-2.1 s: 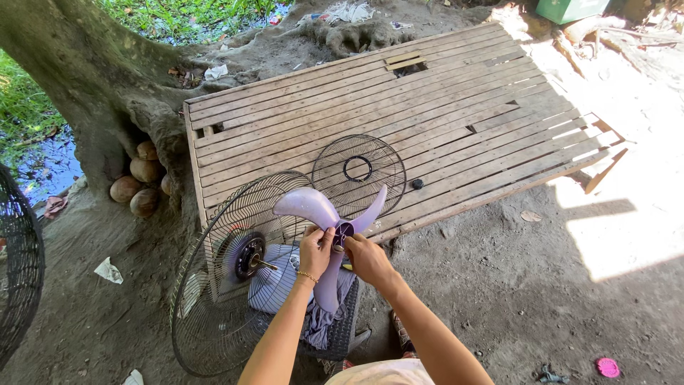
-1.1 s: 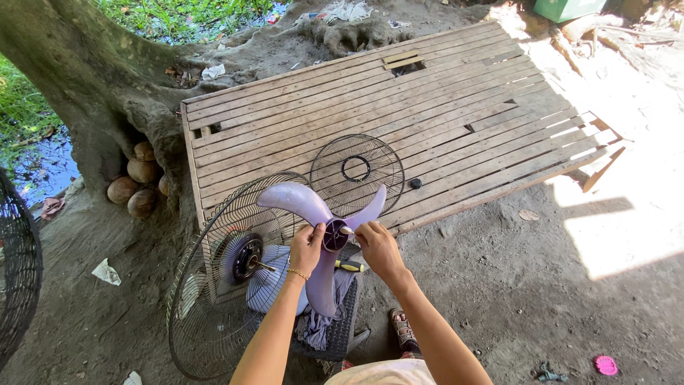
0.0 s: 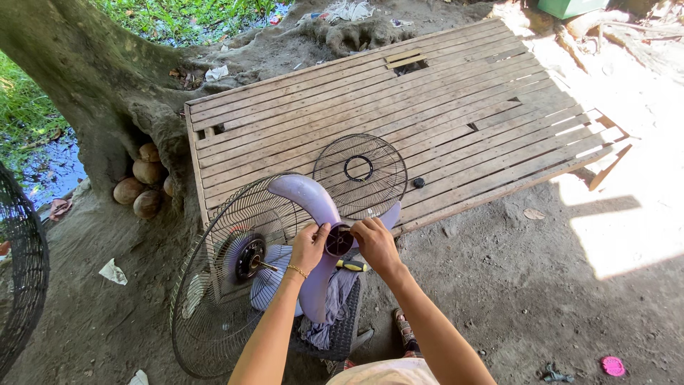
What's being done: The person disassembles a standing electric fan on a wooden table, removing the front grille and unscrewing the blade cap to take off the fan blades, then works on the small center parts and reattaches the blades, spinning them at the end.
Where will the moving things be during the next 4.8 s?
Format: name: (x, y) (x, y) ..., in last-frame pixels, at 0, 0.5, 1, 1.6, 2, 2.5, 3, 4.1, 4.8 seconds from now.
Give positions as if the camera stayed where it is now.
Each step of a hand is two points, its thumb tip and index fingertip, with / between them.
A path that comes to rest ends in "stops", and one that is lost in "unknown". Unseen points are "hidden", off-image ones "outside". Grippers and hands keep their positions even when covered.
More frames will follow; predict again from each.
purple three-blade fan propeller: (338, 238) (338, 237) (332, 229) (336, 232) (339, 235) (337, 235) (339, 228) (345, 226) (338, 230)
left hand: (329, 225)/(322, 236) (332, 230)/(329, 234) (316, 223)/(320, 227) (322, 224)/(322, 228) (328, 226)/(328, 230) (332, 227)/(330, 229) (325, 220)/(322, 229) (334, 218)/(332, 224) (328, 220)/(324, 228)
right hand: (355, 234)/(354, 232) (347, 233)/(353, 235) (362, 242)/(366, 245) (354, 236)/(359, 242) (351, 230)/(358, 231) (344, 235)/(347, 234) (356, 237)/(361, 240) stops

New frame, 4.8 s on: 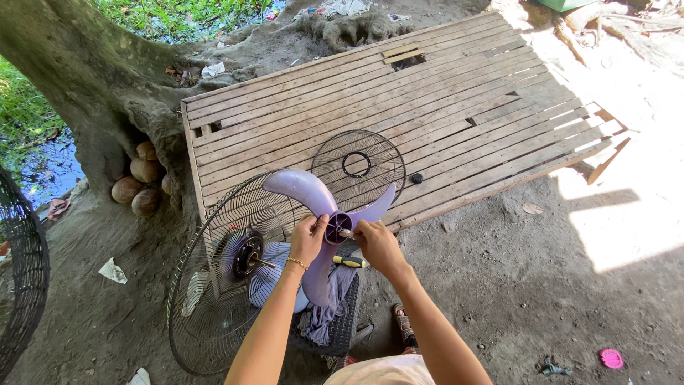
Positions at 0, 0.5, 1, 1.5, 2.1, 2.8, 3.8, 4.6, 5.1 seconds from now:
purple three-blade fan propeller: (337, 227) (338, 227) (340, 227) (338, 225) (341, 235) (361, 244) (332, 252) (329, 249) (336, 248)
white toothbrush: (348, 233) (357, 251) (350, 231) (346, 238) hidden hidden (346, 244) (337, 243) hidden
left hand: (326, 216)/(323, 224) (332, 222)/(331, 220) (334, 221)/(333, 220) (326, 220)/(326, 224) (338, 230)/(333, 228) (346, 223)/(350, 225) (298, 249)/(298, 248) (306, 242)/(308, 243) (309, 244)/(313, 246)
right hand: (356, 234)/(359, 231) (363, 246)/(366, 244) (352, 238)/(357, 236) (355, 240)/(360, 241) (354, 245)/(356, 242) (378, 235)/(370, 241) (342, 246)/(332, 251) (338, 251)/(328, 237) (347, 242)/(338, 260)

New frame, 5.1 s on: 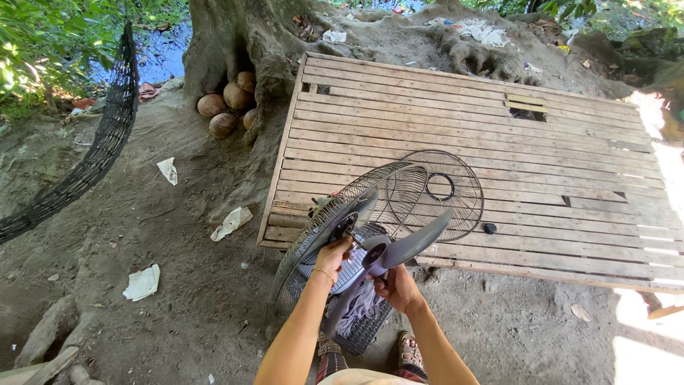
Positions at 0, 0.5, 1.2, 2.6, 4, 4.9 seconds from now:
purple three-blade fan propeller: (377, 255) (379, 254) (386, 258) (390, 275) (378, 265) (376, 259)
left hand: (353, 236)/(354, 240) (359, 237)/(359, 240) (369, 242)/(367, 245) (372, 253)/(383, 262) (351, 212)/(348, 206) (354, 222)/(349, 216)
right hand: (390, 254)/(373, 266) (390, 254)/(373, 264) (404, 256)/(385, 271) (412, 263)/(390, 275) (391, 262)/(384, 267) (382, 268)/(379, 267)

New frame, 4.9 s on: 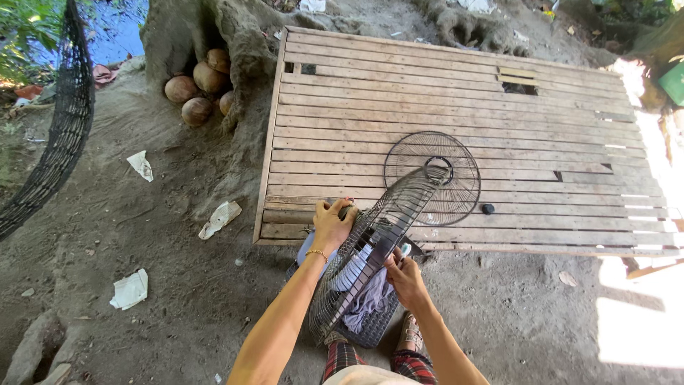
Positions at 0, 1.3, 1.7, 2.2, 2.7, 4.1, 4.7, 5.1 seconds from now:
purple three-blade fan propeller: (381, 248) (402, 242) (418, 255) (416, 256) (391, 250) (377, 247) (379, 241) (379, 241)
white toothbrush: (405, 251) (421, 255) (428, 258) (438, 262) (416, 254) (391, 257) (405, 258) (443, 268)
electric fan body with rear wire grille: (363, 233) (368, 236) (385, 241) (385, 241) (364, 235) (350, 226) stops
left hand: (356, 212)/(350, 206) (351, 211)/(350, 207) (372, 220)/(364, 214) (373, 219)/(364, 212) (352, 210)/(351, 206) (320, 197)/(326, 206) (292, 199)/(294, 201) (297, 234)/(291, 221)
right hand: (388, 257)/(383, 255) (409, 259)/(409, 261) (434, 264)/(423, 259) (432, 264)/(431, 273) (405, 253)/(406, 264) (363, 267)/(383, 236) (391, 254)/(401, 241) (436, 259)/(425, 254)

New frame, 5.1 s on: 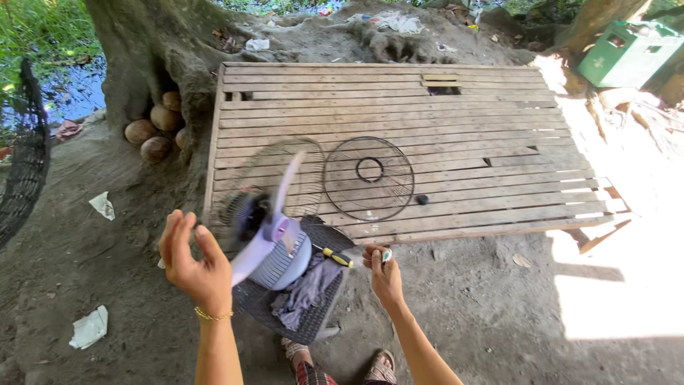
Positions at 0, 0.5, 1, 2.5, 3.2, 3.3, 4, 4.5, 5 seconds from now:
white toothbrush: (386, 257) (411, 258) (414, 219) (418, 207) (358, 227) (353, 230) (343, 245) stops
black round blade cap: (421, 199) (421, 199) (421, 199) (398, 201) (346, 223) (342, 227) (336, 238) stops
left hand: (202, 228)/(194, 216) (390, 253)/(398, 247) (400, 207)/(409, 215) (380, 202)/(394, 205) (329, 220)/(341, 217) (324, 222)/(338, 221) (333, 244)/(327, 227) (332, 244)/(330, 225) (328, 249)/(323, 228)
right hand: (377, 249)/(368, 247) (401, 255)/(392, 245) (412, 223)/(412, 206) (422, 213)/(421, 208) (365, 232)/(365, 227) (362, 234)/(361, 230) (349, 253)/(348, 257) (350, 253)/(352, 248) (346, 252)/(347, 250)

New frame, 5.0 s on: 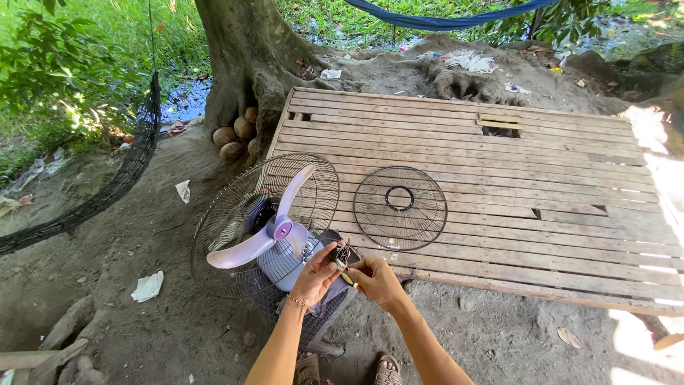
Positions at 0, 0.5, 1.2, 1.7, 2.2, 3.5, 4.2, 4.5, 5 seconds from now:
white toothbrush: (345, 266) (363, 263) (346, 255) (355, 261) (360, 262) (345, 248) (366, 249) (357, 252) (355, 261)
black round blade cap: (341, 255) (338, 247) (341, 242) (345, 251) (328, 241) (340, 254) (339, 247) stops
left hand: (332, 265)/(333, 244) (327, 246)/(337, 235) (331, 244)/(341, 232) (337, 255)/(344, 241) (321, 241)/(331, 232) (335, 249)/(345, 246) (331, 244)/(345, 236) (332, 246)/(345, 235) (334, 252)/(343, 235)
right hand: (350, 272)/(352, 271) (370, 265)/(370, 262) (350, 270)/(350, 264) (353, 268)/(356, 272) (370, 265)/(369, 268) (351, 252)/(352, 250) (372, 254)/(374, 254) (363, 253)/(365, 251) (362, 257)/(363, 256)

